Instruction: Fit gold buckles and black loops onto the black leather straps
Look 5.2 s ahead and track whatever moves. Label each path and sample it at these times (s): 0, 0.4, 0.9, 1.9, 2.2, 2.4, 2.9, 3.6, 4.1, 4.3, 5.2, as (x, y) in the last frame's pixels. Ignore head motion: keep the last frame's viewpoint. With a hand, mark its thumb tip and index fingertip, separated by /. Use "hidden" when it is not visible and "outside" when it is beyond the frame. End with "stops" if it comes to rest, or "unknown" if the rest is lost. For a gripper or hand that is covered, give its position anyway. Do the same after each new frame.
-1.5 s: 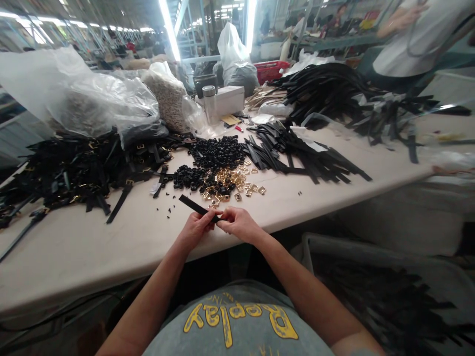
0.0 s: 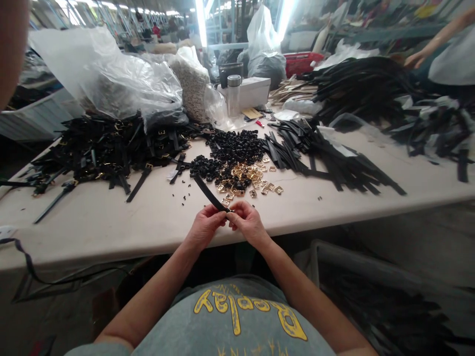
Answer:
black leather strap with gold buckle: (212, 198) (179, 193) (167, 194) (145, 196) stops
black leather strap: hidden hidden hidden hidden (229, 184) (216, 217) (224, 219) (223, 222) stops
left hand: (226, 213)/(225, 210) (184, 201)/(185, 198) unknown
right hand: (226, 214)/(231, 211) (234, 209)/(232, 210) (285, 170)/(284, 174) (288, 149)/(285, 158) (257, 190)/(250, 201) (243, 222)/(239, 240) (232, 229)/(229, 221) (223, 226)/(223, 222) (221, 226)/(221, 227) (220, 226)/(221, 228) (221, 229)/(219, 224)

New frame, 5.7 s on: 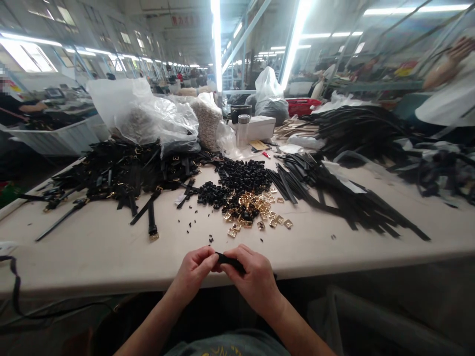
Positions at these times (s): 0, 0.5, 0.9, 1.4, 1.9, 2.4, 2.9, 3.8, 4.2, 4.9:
black leather strap with gold buckle: (152, 221) (152, 221) (153, 216) (158, 217) (164, 214) (145, 222) (129, 227) stops
black leather strap: (234, 263) (275, 250) (273, 249) (270, 251) (271, 250) (271, 251) (272, 250) (272, 251) (272, 252) (267, 248)
left hand: (219, 256)/(218, 270) (151, 223)/(149, 226) (158, 231)/(153, 225) (151, 231)/(154, 223) (151, 230)/(154, 220) (139, 228)/(143, 218) (169, 214)/(174, 211) (233, 213)/(235, 214) (245, 215)/(247, 216) (232, 227)/(228, 229)
right hand: (225, 263)/(225, 261) (266, 245)/(267, 251) (266, 246)/(267, 250) (266, 248)/(266, 250) (266, 248)/(266, 251) (266, 248)/(266, 251) (266, 248)/(265, 252) (266, 249)/(265, 251) (267, 250)/(265, 251) (259, 246)/(258, 246)

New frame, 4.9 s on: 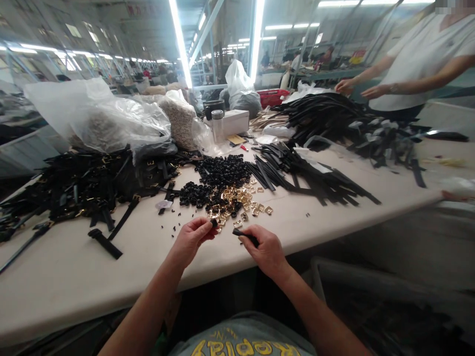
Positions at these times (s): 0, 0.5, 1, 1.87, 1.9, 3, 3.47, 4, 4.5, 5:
black leather strap: (249, 237) (239, 251) (236, 271) (244, 246) (245, 245) (247, 253) (247, 256) (237, 254) (245, 255) (241, 261)
small black loop: (215, 222) (222, 247) hidden hidden hidden hidden hidden hidden hidden hidden
gold buckle: hidden hidden hidden (217, 228) (217, 228) (236, 255) (235, 257) (228, 239) (240, 246) (237, 251)
left hand: (213, 224)/(211, 226) (218, 246)/(215, 251) (227, 275)/(222, 269) (214, 238)/(212, 236) (214, 236)/(213, 234) (235, 255)/(230, 257) (236, 257)/(233, 247) (228, 239)/(221, 237) (238, 249)/(233, 240) (237, 253)/(232, 248)
right hand: (242, 237)/(241, 237) (230, 249)/(230, 250) (230, 274)/(227, 258) (242, 251)/(239, 256) (243, 249)/(240, 253) (238, 257)/(235, 255) (239, 254)/(233, 252) (237, 260)/(230, 259) (237, 256)/(237, 264) (234, 263)/(236, 272)

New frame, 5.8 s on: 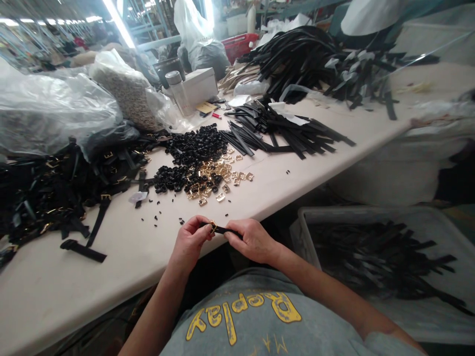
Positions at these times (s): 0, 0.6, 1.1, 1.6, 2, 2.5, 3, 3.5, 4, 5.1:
black leather strap: (230, 231) (229, 229) (231, 223) (225, 233) (229, 207) (213, 195) (215, 181) (209, 187) (201, 191) (203, 202)
small black loop: hidden hidden hidden hidden hidden (213, 202) (217, 194) (214, 199) (209, 203) (209, 211)
gold buckle: (213, 227) (221, 227) (224, 219) (216, 232) (215, 218) (213, 210) (216, 210) (217, 214) hidden hidden
small black loop: hidden hidden hidden hidden hidden hidden hidden hidden (201, 215) (217, 222)
left hand: (213, 226)/(209, 226) (221, 228)/(218, 226) (206, 227)/(212, 227) (219, 237)/(214, 235) (217, 223)/(216, 225) (216, 212)/(217, 212) (207, 208)/(209, 211) (177, 193)/(178, 193) (200, 212)/(201, 210) (215, 224)/(215, 222)
right hand: (227, 235)/(226, 241) (224, 233)/(222, 238) (223, 226)/(228, 234) (222, 234)/(230, 236) (218, 210)/(223, 214) (212, 214)/(209, 210) (214, 207)/(214, 209) (214, 211)/(218, 214) (211, 215)/(210, 217) (219, 230)/(214, 229)

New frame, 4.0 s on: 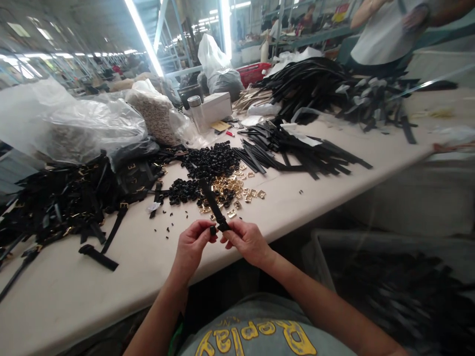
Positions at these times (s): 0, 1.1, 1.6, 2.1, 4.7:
black leather strap: (215, 207) (215, 218) (205, 233) (199, 238) hidden
small black loop: (213, 231) (228, 240) (226, 243) (223, 238) hidden
left hand: (212, 229)/(213, 226) (226, 242)/(226, 240) (221, 236)/(223, 233) (219, 236)/(223, 231) outside
right hand: (223, 232)/(221, 234) (230, 249)/(225, 247) (234, 248)/(229, 253) (231, 240)/(232, 243) (226, 238)/(227, 237)

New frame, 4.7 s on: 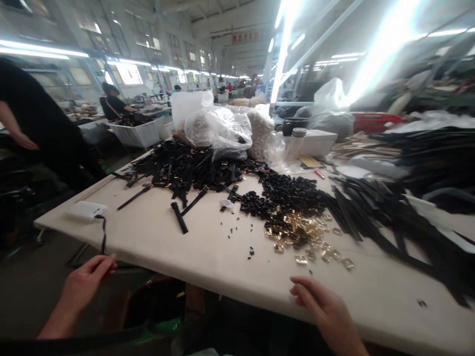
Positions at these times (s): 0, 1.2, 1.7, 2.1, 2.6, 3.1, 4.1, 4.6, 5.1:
bunch of black leather straps: hidden (341, 205) (359, 238) (357, 237) (360, 236) (373, 242) stops
black leather strap: hidden hidden hidden hidden hidden (320, 265) (315, 293) (321, 301) (318, 302)
right hand: (294, 284)/(289, 281) (338, 220)/(348, 213) (362, 232)/(363, 239) (381, 234)/(373, 239) (382, 241)/(375, 237) (338, 271)/(327, 265) (308, 294)/(304, 287) (309, 296)/(306, 297) (312, 304)/(309, 299)

